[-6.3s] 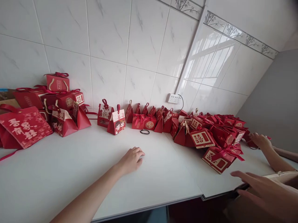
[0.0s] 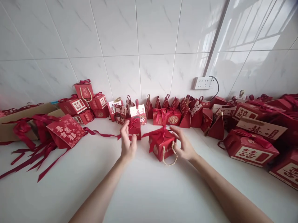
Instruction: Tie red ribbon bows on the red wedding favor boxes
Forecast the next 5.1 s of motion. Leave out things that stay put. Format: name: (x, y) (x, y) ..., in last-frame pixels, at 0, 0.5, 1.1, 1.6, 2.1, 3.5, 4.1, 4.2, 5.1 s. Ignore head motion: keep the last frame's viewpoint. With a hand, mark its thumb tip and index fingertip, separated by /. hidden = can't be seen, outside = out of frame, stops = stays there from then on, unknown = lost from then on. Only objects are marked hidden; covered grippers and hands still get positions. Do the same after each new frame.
red favor box with bow and gold rope handle: (162, 144) (161, 146) (161, 153) (160, 160) (159, 161) (158, 156) stops
left hand: (135, 134)/(129, 122) (150, 139)/(149, 136) (153, 140)/(151, 135) (155, 141)/(153, 142) (153, 141)/(151, 145) (153, 140)/(148, 146) (150, 143)/(143, 147) (150, 143)/(144, 148) (152, 138)/(144, 146)
right hand: (171, 143)/(169, 129) (172, 133)/(168, 141) (168, 138)/(171, 146) (164, 148)/(166, 152) unknown

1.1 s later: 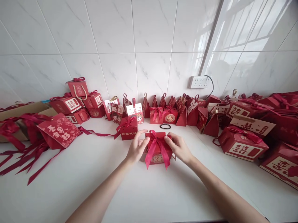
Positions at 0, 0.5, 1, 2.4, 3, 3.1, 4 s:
red favor box with bow and gold rope handle: (157, 150) (156, 157) (156, 158) (155, 153) stops
left hand: (149, 137)/(148, 133) (152, 138)/(149, 139) (150, 138)/(147, 142) (149, 137)/(145, 143) (147, 141)/(140, 145) stops
right hand: (164, 135)/(168, 143) (161, 145)/(163, 149) unknown

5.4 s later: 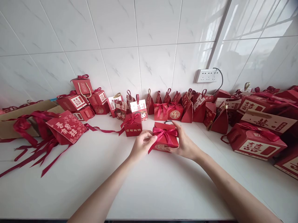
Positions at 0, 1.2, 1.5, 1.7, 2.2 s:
left hand: (157, 136)/(153, 143) (155, 136)/(149, 133) (153, 135)/(152, 138) (162, 145)/(162, 146) (166, 151)/(169, 152)
right hand: (165, 147)/(171, 121) (164, 144)/(171, 129) (164, 145)/(171, 128) (164, 144)/(173, 127) (166, 143)/(176, 128)

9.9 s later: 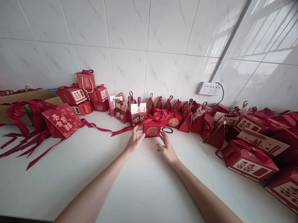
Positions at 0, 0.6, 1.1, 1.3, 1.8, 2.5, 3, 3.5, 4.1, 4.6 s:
red favor box with bow and gold lettering: (152, 126) (155, 128) (149, 136) (155, 140) (153, 138) (152, 140) (156, 139) (157, 140) (157, 140) (155, 138)
left hand: (144, 134)/(138, 126) (152, 145)/(146, 130) (141, 131)/(142, 126) (147, 140)/(147, 128) (147, 142)/(145, 128) (148, 137)/(146, 136) (146, 138)/(143, 145) (145, 137)/(144, 143) (147, 138)/(142, 145) (149, 138)/(143, 142)
right hand: (158, 145)/(160, 130) (161, 138)/(165, 126) (165, 134)/(157, 137) (172, 134)/(162, 140) (160, 141)/(163, 146) (159, 141)/(164, 148) (165, 133)/(167, 143) unknown

